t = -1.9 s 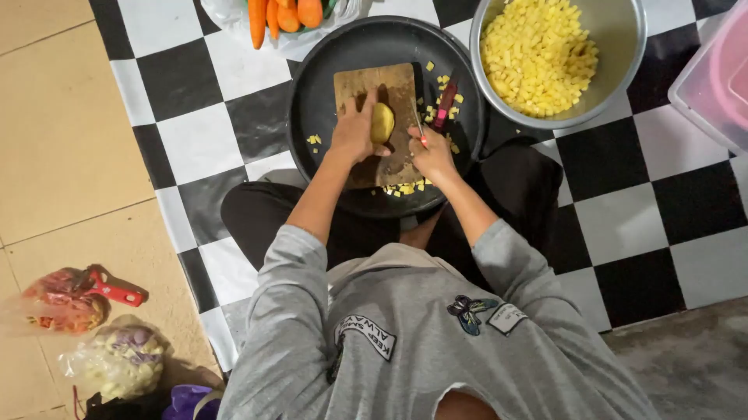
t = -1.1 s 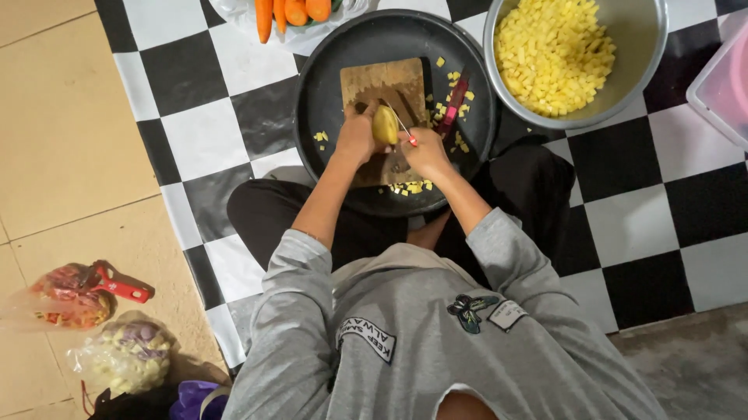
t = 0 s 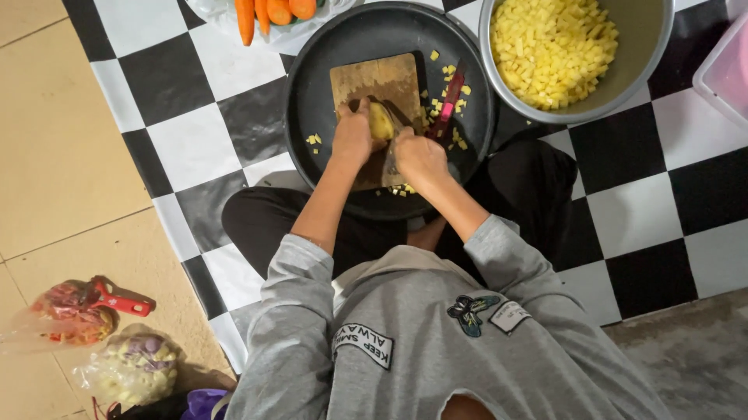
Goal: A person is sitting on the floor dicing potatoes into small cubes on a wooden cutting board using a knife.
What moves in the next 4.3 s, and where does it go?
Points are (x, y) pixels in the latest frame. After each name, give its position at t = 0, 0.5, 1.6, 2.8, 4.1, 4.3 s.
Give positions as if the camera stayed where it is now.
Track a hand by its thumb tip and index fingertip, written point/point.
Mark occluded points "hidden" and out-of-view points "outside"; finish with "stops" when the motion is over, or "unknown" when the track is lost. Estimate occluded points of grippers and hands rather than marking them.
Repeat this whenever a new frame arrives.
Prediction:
red-handled kitchen knife: (399, 125) (392, 122) (392, 130) (402, 149) (381, 123) (380, 123)
left hand: (381, 142)/(362, 100) (367, 140)/(363, 104) (364, 138)/(362, 103) (384, 146)/(363, 101) (356, 136)/(359, 103) (356, 135)/(360, 103)
right hand: (400, 143)/(407, 146) (398, 138)/(402, 141) (397, 151)/(404, 152) (415, 171)/(419, 173) (390, 139)/(393, 139) (391, 138)/(393, 140)

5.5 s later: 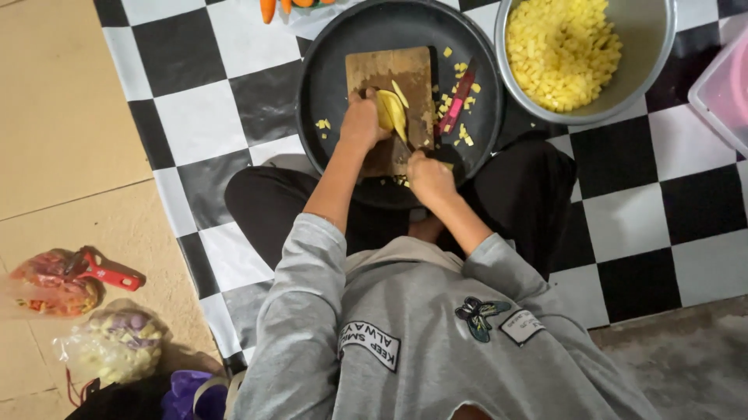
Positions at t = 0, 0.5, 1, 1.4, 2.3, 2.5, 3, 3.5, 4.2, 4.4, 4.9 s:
red-handled kitchen knife: (407, 142) (407, 136) (390, 118) (389, 113) (391, 118) (389, 111) (394, 123) (398, 134) stops
left hand: (386, 135)/(367, 91) (386, 128)/(359, 85) (376, 114)/(368, 105) (375, 114)/(370, 104) (381, 123)/(374, 107) (380, 120)/(373, 105) (378, 124)/(372, 105) (374, 120)/(369, 104) (374, 115)/(365, 101) (369, 113)/(358, 99) (1, 293)/outside
right hand: (412, 165)/(418, 168) (410, 157)/(419, 163) (405, 136)/(409, 137) (395, 133)/(397, 134) (399, 134)/(402, 134) (398, 130)/(400, 130) (400, 144)/(403, 143) (404, 154)/(407, 152) (402, 158)/(409, 159) (402, 164)/(414, 164) (405, 161)/(413, 165)

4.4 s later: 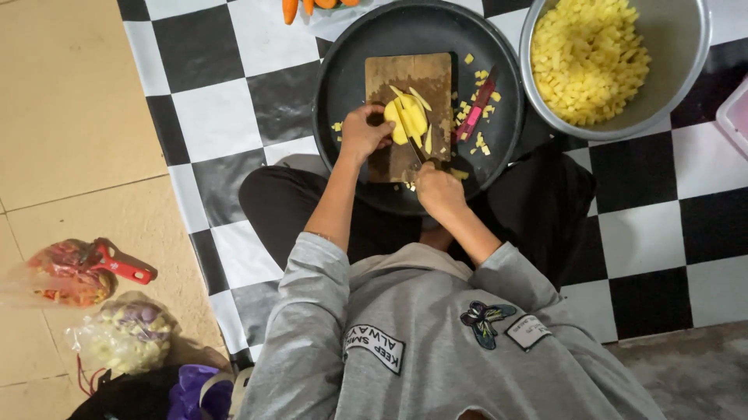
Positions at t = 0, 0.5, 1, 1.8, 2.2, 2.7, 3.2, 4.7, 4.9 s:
red-handled kitchen knife: (417, 153) (414, 151) (435, 145) (412, 132) (411, 130) (414, 131) (420, 143) (413, 137) (413, 136)
left hand: (391, 124)/(381, 110) (14, 271)/outside (36, 190)/outside (399, 118)/(388, 111) (397, 122)/(394, 113) stops
right hand: (419, 176)/(430, 177) (422, 174)/(430, 179) (430, 155)/(440, 165) (411, 145)/(420, 152) (413, 146)/(421, 151) (414, 150)/(424, 147) (418, 157)/(426, 159) (411, 156)/(421, 158) (410, 155)/(420, 156)

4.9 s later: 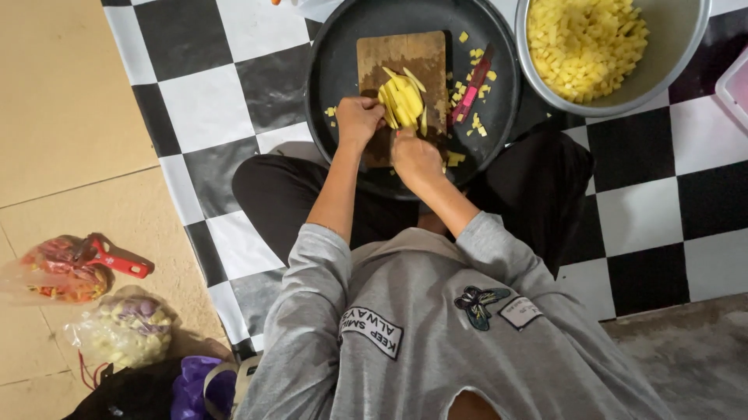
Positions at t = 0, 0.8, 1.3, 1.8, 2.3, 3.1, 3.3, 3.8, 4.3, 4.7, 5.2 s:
red-handled kitchen knife: (399, 124) (403, 135) (406, 139) (400, 128) (432, 124) (425, 120) (422, 120) (415, 116) (425, 111) (430, 111) (418, 84)
left hand: (379, 111)/(381, 105) (380, 110)/(379, 103) (378, 115)/(376, 106) (379, 113)/(376, 104) (378, 74)/(371, 73) (387, 82)/(374, 59) (382, 95)/(361, 72) (381, 114)/(372, 94) (362, 120)/(356, 110) (367, 126)/(361, 115) (349, 124)/(349, 114)
right hand: (397, 143)/(408, 144) (401, 154)/(409, 157) (404, 157)/(415, 164) (397, 139)/(408, 150) (418, 148)/(427, 142) (417, 142)/(419, 139) (410, 141)/(417, 135) (400, 139)/(410, 133) (415, 131)/(424, 129) (423, 135)/(432, 136) (413, 104)/(419, 103)

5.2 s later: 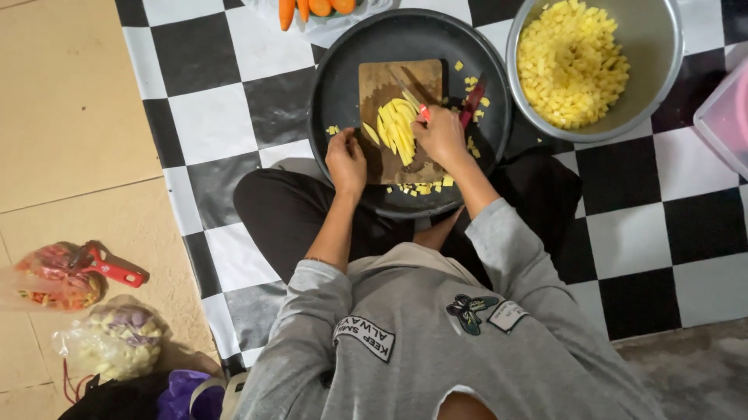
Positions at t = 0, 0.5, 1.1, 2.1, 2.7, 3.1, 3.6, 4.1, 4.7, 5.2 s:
red-handled kitchen knife: (418, 105) (416, 89) (431, 92) (432, 101) (430, 114) (432, 119) (430, 120) (420, 125) stops
peeled potato: (396, 127) (397, 126) (394, 123) (383, 115) (392, 113) (393, 113) (384, 114) (388, 114) stops
left hand: (354, 140)/(354, 131) (371, 138)/(371, 131) (367, 141)/(367, 133) (407, 116)/(356, 109) (406, 121)/(387, 96) (398, 133)/(401, 98) (397, 137)/(361, 86) (394, 134)/(370, 105) stops
right hand: (414, 124)/(419, 123) (420, 106)/(425, 103) (434, 114)/(442, 113) (428, 121)/(429, 116) (428, 126)/(431, 121) (431, 133)/(436, 129) (428, 134)/(436, 120) (423, 140)/(424, 133) (420, 129)/(430, 132) (423, 136)/(435, 141)

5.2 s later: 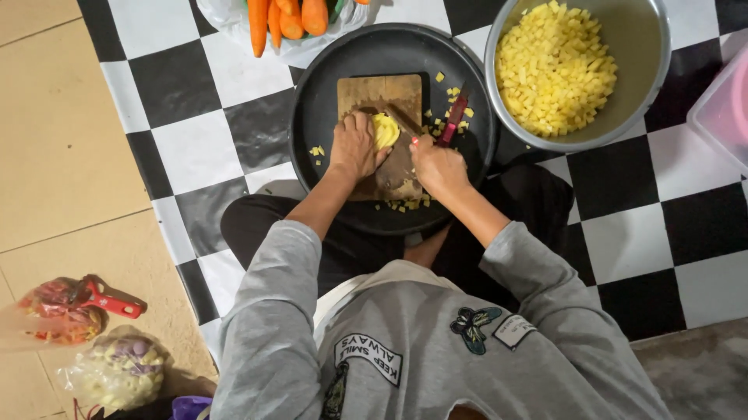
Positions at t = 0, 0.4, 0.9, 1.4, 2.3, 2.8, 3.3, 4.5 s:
red-handled kitchen knife: (410, 133) (401, 132) (423, 156) (396, 139) (399, 149) (393, 142) (412, 168) (389, 144)
right hand: (414, 148)/(427, 151) (404, 144)/(416, 147) (428, 171)/(439, 176) (401, 150)/(412, 153) (403, 163)/(415, 162) (397, 154)/(407, 156) (421, 182)/(432, 184) (393, 156)/(403, 155)

